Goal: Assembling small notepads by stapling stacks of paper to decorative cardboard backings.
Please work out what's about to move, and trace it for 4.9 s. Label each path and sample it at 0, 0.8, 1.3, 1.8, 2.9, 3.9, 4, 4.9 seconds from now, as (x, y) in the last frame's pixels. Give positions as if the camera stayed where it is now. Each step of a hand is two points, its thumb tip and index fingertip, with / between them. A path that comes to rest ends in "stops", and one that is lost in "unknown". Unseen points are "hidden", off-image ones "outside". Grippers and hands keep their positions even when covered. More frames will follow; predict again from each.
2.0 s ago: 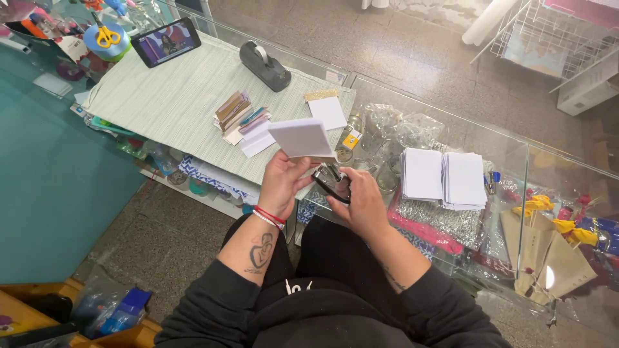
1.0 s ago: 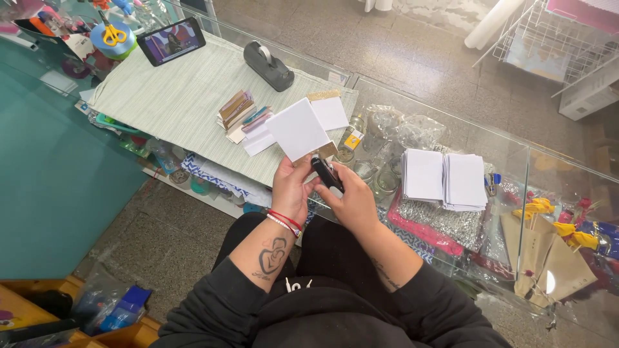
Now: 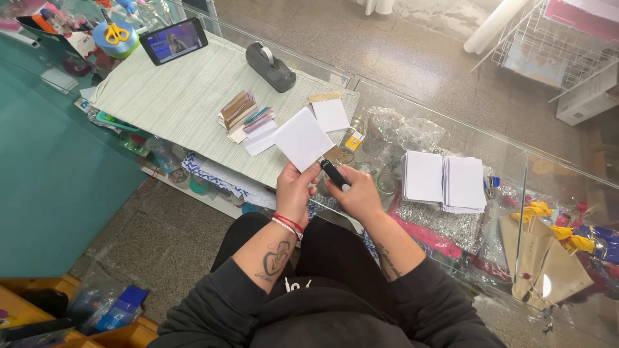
white notepad with gold header: (305, 140) (292, 138) (296, 140) (294, 137) (310, 156) (331, 114) (328, 113) (322, 111)
left hand: (320, 166)/(314, 163) (301, 164)/(295, 157) (298, 163)/(293, 154) (294, 161)/(289, 152) (280, 151)/(272, 125) (281, 159)/(285, 155) stops
right hand: (325, 184)/(333, 186) (322, 190)/(338, 164) (320, 193)/(335, 162) (320, 193)/(334, 163) (327, 155)/(324, 151) (336, 117)/(351, 109) (329, 124)/(337, 104) (318, 114)/(317, 92)

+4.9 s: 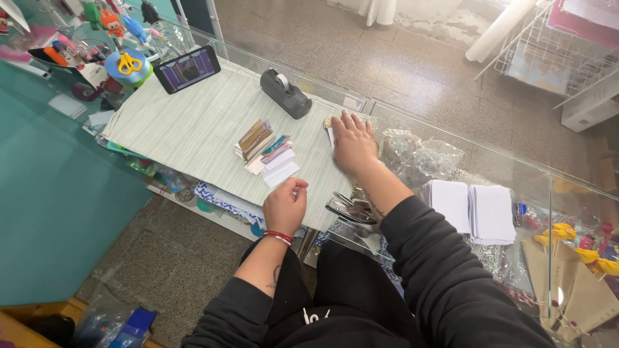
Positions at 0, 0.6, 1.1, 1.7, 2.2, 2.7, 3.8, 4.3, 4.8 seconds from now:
small stack of white paper: hidden hidden hidden hidden hidden (451, 202) (361, 211) (305, 201) (306, 203)
left hand: (302, 191)/(306, 189) (302, 191)/(306, 190) (304, 192)/(307, 191) (302, 195)/(306, 193) (359, 221)/(365, 218) (366, 228)/(371, 228) (365, 210)/(373, 202) (312, 199)/(317, 185) (315, 201)/(318, 186)
right hand: (337, 142)/(334, 119) (322, 141)/(333, 120) (318, 142)/(335, 119) (391, 191)/(390, 165) (447, 239)/(441, 209) (447, 225)/(441, 216) (378, 236)/(368, 221) (349, 233)/(355, 191) (354, 219)/(357, 191)

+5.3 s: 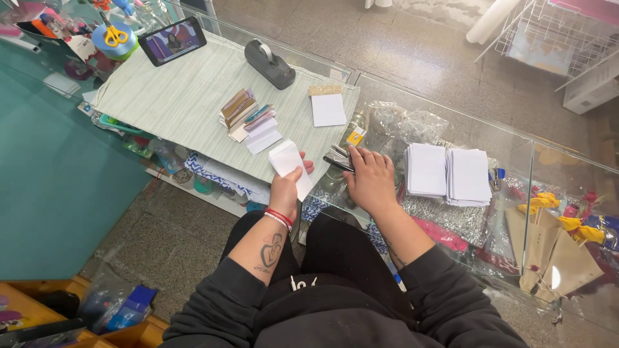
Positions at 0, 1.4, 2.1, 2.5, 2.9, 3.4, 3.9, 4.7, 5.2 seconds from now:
black and silver stapler: (339, 160) (358, 164) stops
small stack of white paper: (291, 168) (294, 156) (296, 156) (295, 156) (294, 155) (296, 155) (296, 161) (301, 163) (301, 165)
pale blue folded cardboard strip: (264, 140) (264, 140) (264, 140) (264, 140) (265, 139) (292, 126) (286, 134) (283, 144) (285, 139)
left hand: (300, 167)/(302, 153) (289, 167)/(287, 143) (279, 173)/(285, 151) (247, 156)/(249, 144) (251, 153)/(256, 144) (266, 149)/(280, 139) (273, 152)/(282, 154) (276, 150)/(276, 150) (264, 152)/(269, 149)
right hand: (344, 175)/(351, 148) (304, 162)/(311, 167) (307, 161)/(311, 165) (307, 160)/(311, 164) (306, 160)/(310, 164) (311, 160)/(311, 145) (309, 162)/(304, 144) (315, 163)/(313, 137) (315, 164)/(312, 137)

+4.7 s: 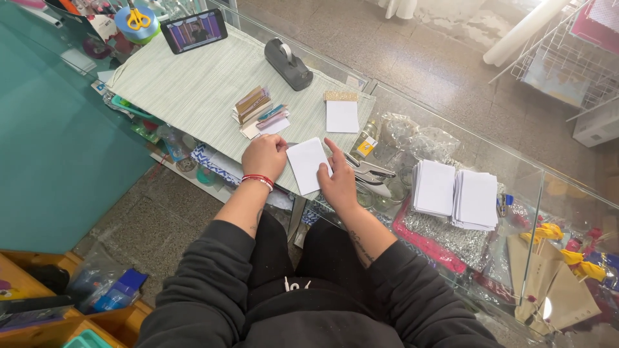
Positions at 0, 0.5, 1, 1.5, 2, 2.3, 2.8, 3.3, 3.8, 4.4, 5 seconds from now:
small stack of white paper: (309, 165) (308, 167) (308, 167) (306, 167) (304, 170) (304, 169) (303, 170) (303, 171) (305, 170) (310, 155) (322, 166)
pale blue folded cardboard strip: (292, 144) (296, 139) (305, 141) (300, 141) (299, 146) (301, 145) (293, 151) (301, 146) (301, 145) (290, 147) (302, 154)
left hand: (284, 149)/(285, 149) (272, 150)/(278, 148) (295, 146)/(292, 148) (285, 133)/(289, 132) (285, 140)/(288, 138) (293, 138)/(292, 143) (290, 143)/(293, 143) (298, 145)/(300, 144) (301, 148)/(302, 145) (293, 138)/(294, 142) (307, 148)/(307, 153)
right hand: (322, 167)/(324, 140) (322, 168)/(323, 140) (320, 168)/(318, 141) (320, 168)/(321, 139) (319, 169)/(318, 140) (319, 169)/(317, 141) (320, 169)/(314, 144) (319, 168)/(311, 145) (318, 169)/(314, 142) (293, 190)/(321, 140) (292, 186)/(312, 146)

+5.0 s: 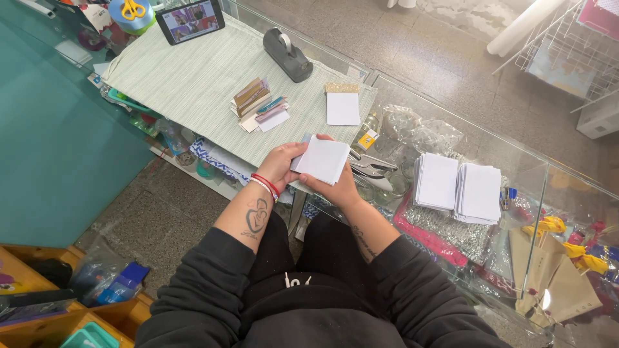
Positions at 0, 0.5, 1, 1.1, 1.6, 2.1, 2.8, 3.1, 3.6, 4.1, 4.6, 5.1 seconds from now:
black and silver stapler: (370, 169) (370, 169) (370, 169) (370, 169) (370, 169) (370, 169) (359, 164) (358, 158) (338, 161) (342, 161) stops
small stack of white paper: (323, 159) (322, 162) (318, 155) (315, 154) (322, 139) (327, 138) (320, 134) (310, 122) (320, 107) (323, 111) (327, 115) (327, 116)
pale blue folded cardboard strip: (303, 148) (302, 152) (295, 152) (295, 152) (298, 144) (316, 162) (324, 156) (320, 141) (337, 134) (340, 138) (344, 141) (345, 141)
left hand: (308, 141)/(308, 147) (309, 147)/(313, 149) (302, 147)/(306, 148) (301, 146)/(305, 147) (306, 135)/(303, 135) (318, 152)/(313, 149) (320, 152)/(313, 145) (313, 139)/(304, 136) (328, 133)/(315, 134) (331, 139)/(318, 140) (335, 141)/(326, 139) (335, 144)/(330, 139)
right hand: (293, 181)/(313, 139) (293, 185)/(311, 142) (304, 171)/(349, 127) (307, 168)/(327, 132) (308, 166)/(328, 151) (337, 155)/(358, 136) (353, 180)/(375, 160) (351, 170)/(372, 158) (331, 171)/(337, 162) (331, 169)/(334, 165) (327, 165)/(341, 176) (327, 165)/(342, 175)

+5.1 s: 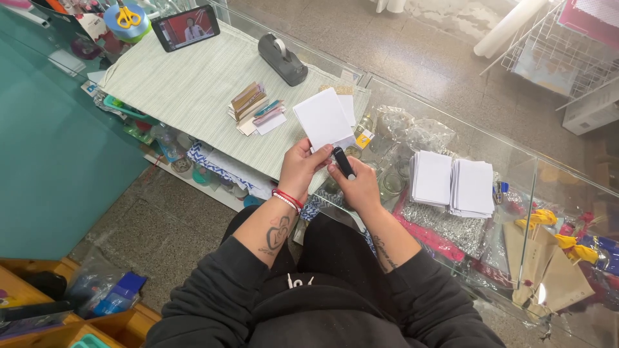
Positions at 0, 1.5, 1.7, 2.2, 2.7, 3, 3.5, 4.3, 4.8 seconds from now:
small stack of white paper: (324, 119) (313, 128) (320, 135) (339, 139) (345, 108) (341, 107) stops
pale blue folded cardboard strip: (342, 143) (309, 152) (300, 149) (327, 131) (345, 90) (342, 89) stops
left hand: (333, 146)/(328, 142) (307, 148)/(300, 137) (302, 148)/(301, 140) (317, 144)/(298, 113) (305, 160)/(308, 143) (306, 161)/(310, 152) (307, 161)/(309, 159) stops
right hand: (326, 167)/(340, 177) (329, 181)/(347, 153) (335, 166)/(356, 131) (358, 140)/(358, 138) (358, 111)/(369, 93) (343, 113)/(354, 102) (324, 111)/(331, 94) (327, 114)/(332, 92) (356, 164)/(350, 156)

